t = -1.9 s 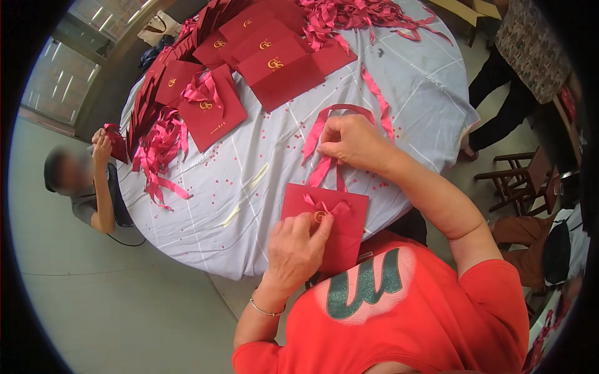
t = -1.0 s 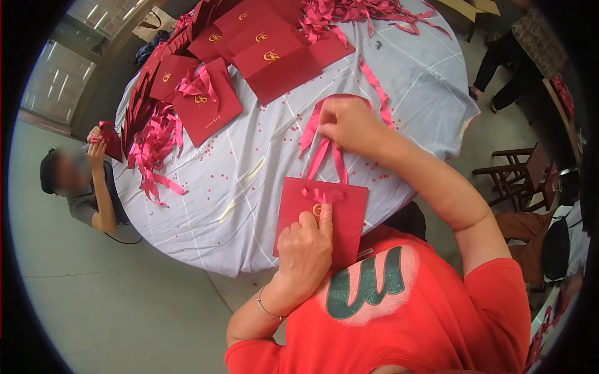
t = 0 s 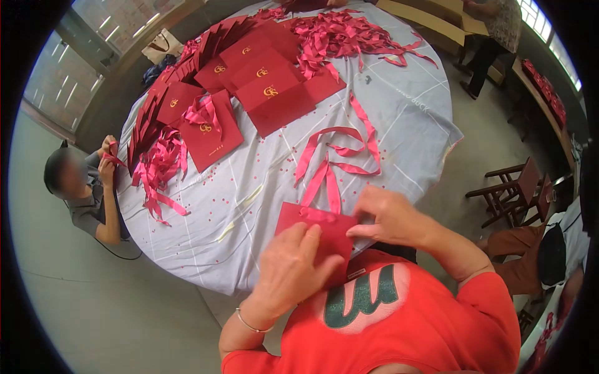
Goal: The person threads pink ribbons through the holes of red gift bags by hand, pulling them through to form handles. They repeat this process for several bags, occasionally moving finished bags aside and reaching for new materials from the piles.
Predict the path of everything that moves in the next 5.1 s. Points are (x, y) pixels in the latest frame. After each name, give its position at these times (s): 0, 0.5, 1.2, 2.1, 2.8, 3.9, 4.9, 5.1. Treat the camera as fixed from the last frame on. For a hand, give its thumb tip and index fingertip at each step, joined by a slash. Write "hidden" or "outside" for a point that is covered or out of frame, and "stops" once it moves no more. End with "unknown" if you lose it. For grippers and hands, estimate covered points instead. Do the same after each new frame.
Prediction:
red gift bag with gold logo: (315, 241) (270, 219) (313, 214) (300, 226) (296, 221) (293, 231) (298, 233) (304, 236)
pink satin ribbon: (324, 182) (293, 171) (298, 162) (294, 172) (290, 168) (289, 167) (277, 177) (283, 176)
pink satin ribbon: (373, 142) (373, 130) (376, 138) (350, 145) (342, 139) (329, 141) (333, 193) (331, 186)
left hand: (334, 256)/(317, 227) (260, 246)/(253, 202) (295, 199)/(287, 187) (292, 199)/(301, 197) (293, 197)/(302, 197) (289, 201)/(293, 197) (297, 202)/(289, 198) (302, 204)/(295, 198)
right hand: (353, 230)/(360, 216) (345, 175)/(349, 167) (344, 180)/(346, 177) (316, 197)/(318, 190) (315, 198)/(309, 190) (295, 196)/(297, 189) (296, 186)/(291, 178) (280, 153)/(280, 148)

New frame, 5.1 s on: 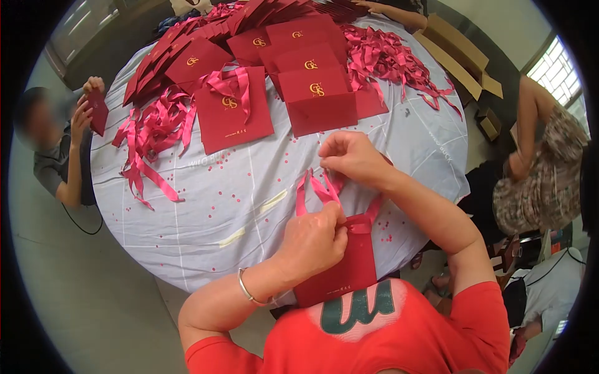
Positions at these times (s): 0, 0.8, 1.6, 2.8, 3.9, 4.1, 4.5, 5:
pink satin ribbon: (315, 189) (313, 187) (313, 185) (310, 178) (320, 191) stops
pink satin ribbon: (371, 215) (358, 223) (384, 204) (355, 214) (344, 215) (332, 226) (324, 227) (347, 232)
left hand: (342, 228)/(336, 220) (338, 223)/(337, 216) (341, 220)/(334, 217) (323, 211)/(325, 201) (310, 222)/(311, 227) stops
right hand: (322, 163)/(323, 158) (373, 233)/(366, 206) (438, 181)/(438, 178) (352, 205)/(352, 197) (350, 221)/(347, 212) (340, 230)/(336, 225) (331, 232)/(331, 226) (325, 230)/(328, 224)

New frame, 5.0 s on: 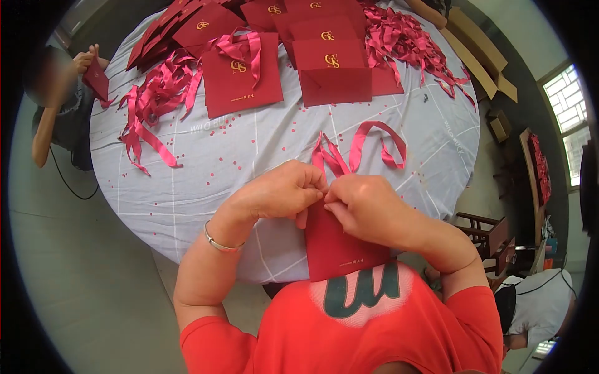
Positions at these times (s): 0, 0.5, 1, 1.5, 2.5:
pink satin ribbon: (355, 211) (375, 218) (369, 223) (358, 218) (342, 200)
left hand: (315, 195)/(320, 201) (333, 213)/(322, 202) (328, 217)/(319, 207) (328, 217)/(321, 198) (327, 181)/(296, 195)
right hand: (331, 206)/(335, 200) (338, 198)/(329, 194) (330, 208)/(314, 200) (322, 186)/(318, 174) (367, 192)/(371, 185)

